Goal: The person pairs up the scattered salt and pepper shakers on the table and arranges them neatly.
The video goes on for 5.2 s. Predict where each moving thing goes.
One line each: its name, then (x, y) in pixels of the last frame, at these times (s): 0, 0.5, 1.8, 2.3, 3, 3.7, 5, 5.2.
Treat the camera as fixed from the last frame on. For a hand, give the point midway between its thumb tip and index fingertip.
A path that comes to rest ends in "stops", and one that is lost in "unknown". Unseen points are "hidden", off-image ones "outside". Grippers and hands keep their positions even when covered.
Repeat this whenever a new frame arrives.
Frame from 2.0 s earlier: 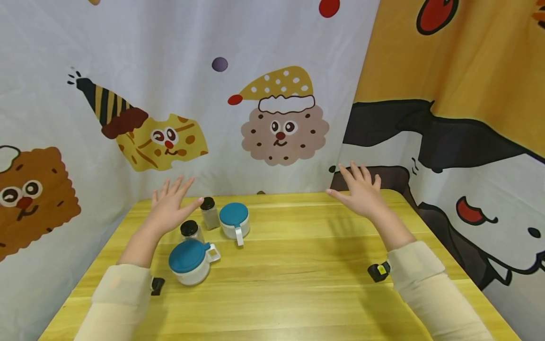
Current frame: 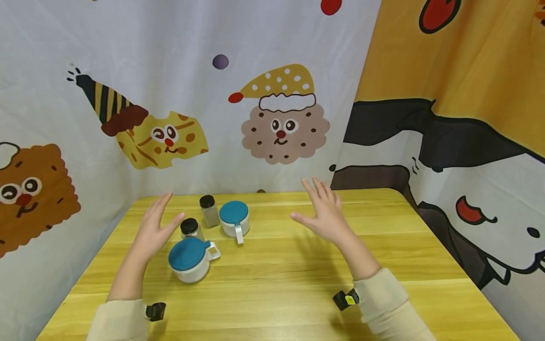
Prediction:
left hand: (177, 203) (172, 207) (177, 216) (178, 218) (179, 219) (182, 221) (186, 224) (187, 224)
right hand: (298, 196) (288, 203) (257, 226) (242, 234) (223, 246) (207, 255) (197, 253) (196, 252)

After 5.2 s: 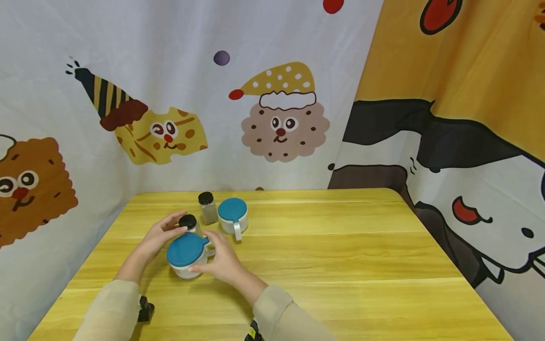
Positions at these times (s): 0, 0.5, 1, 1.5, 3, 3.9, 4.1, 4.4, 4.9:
right hand: (195, 249) (195, 249) (192, 249) (191, 250) (190, 250) (183, 251) stops

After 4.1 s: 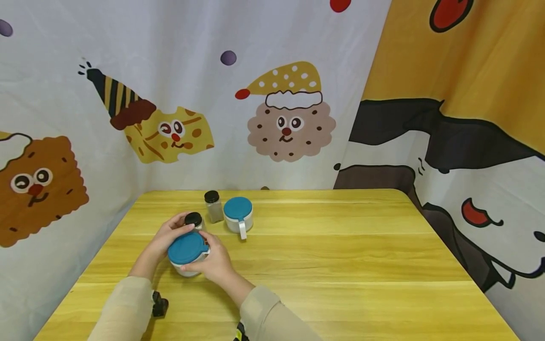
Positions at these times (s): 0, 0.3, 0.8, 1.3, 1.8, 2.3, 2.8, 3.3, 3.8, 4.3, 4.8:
white seasoning pot with blue lid: (188, 253) (189, 254) (189, 255) (190, 256) (191, 257) (194, 258) (197, 256) (199, 255) (204, 254) (209, 252) (215, 252)
right hand: (189, 248) (189, 250) (190, 250) (191, 252) (192, 252) (194, 253) (198, 251) (200, 250) (205, 249) (210, 249) (217, 248)

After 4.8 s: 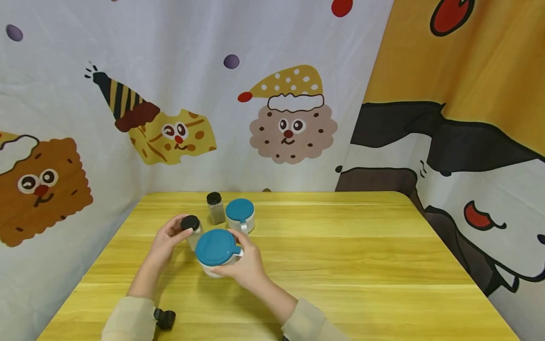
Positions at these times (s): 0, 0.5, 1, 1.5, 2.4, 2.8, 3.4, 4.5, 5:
glass shaker with black cap: (194, 233) (196, 234) (200, 235) (207, 236) (218, 237) (226, 237) (238, 239) (255, 243) (265, 242)
white seasoning pot with blue lid: (217, 253) (228, 251) (240, 248) (249, 248) (271, 242) (284, 241) (302, 241) (323, 244) (336, 245)
left hand: (190, 223) (193, 224) (196, 226) (204, 228) (215, 228) (223, 229) (236, 231) (254, 234) (265, 234)
right hand: (219, 249) (231, 247) (241, 246) (252, 246) (274, 240) (289, 239) (306, 239) (329, 243) (342, 244)

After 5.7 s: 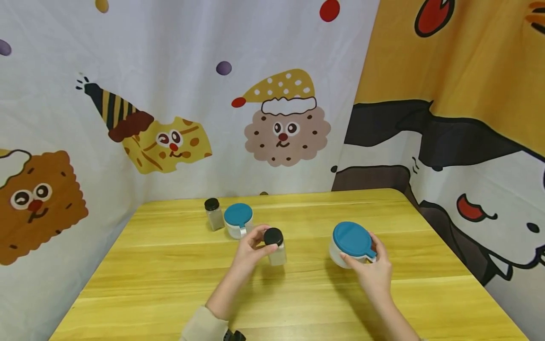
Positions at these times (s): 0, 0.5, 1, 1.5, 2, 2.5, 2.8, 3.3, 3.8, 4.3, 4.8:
glass shaker with black cap: (275, 246) (284, 246) (291, 246) (301, 246) (308, 247) (320, 249) (325, 250) (329, 251) (335, 253) (340, 255) (342, 258)
white seasoning pot with blue lid: (350, 245) (361, 245) (370, 247) (375, 250) (378, 251) (383, 252) (383, 253) (383, 253) stops
left hand: (276, 238) (285, 238) (293, 237) (303, 237) (311, 238) (324, 241) (330, 242) (334, 243) (340, 245) (346, 247) (348, 249)
right hand: (358, 244) (369, 244) (378, 245) (382, 247) (386, 248) (390, 250) (391, 250) (391, 252) (391, 253) stops

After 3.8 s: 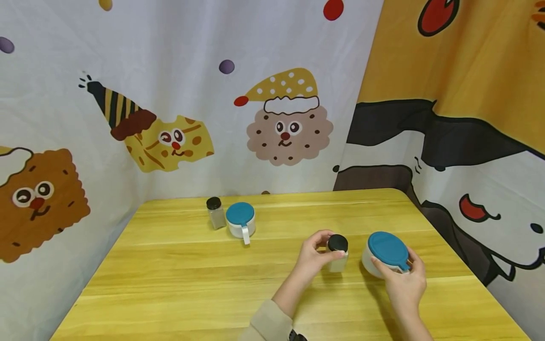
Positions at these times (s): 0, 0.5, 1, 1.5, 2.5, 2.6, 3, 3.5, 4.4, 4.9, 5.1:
glass shaker with black cap: (337, 253) (343, 255) (345, 257) (348, 260) stops
left hand: (343, 245) (348, 247) (350, 249) (354, 252) stops

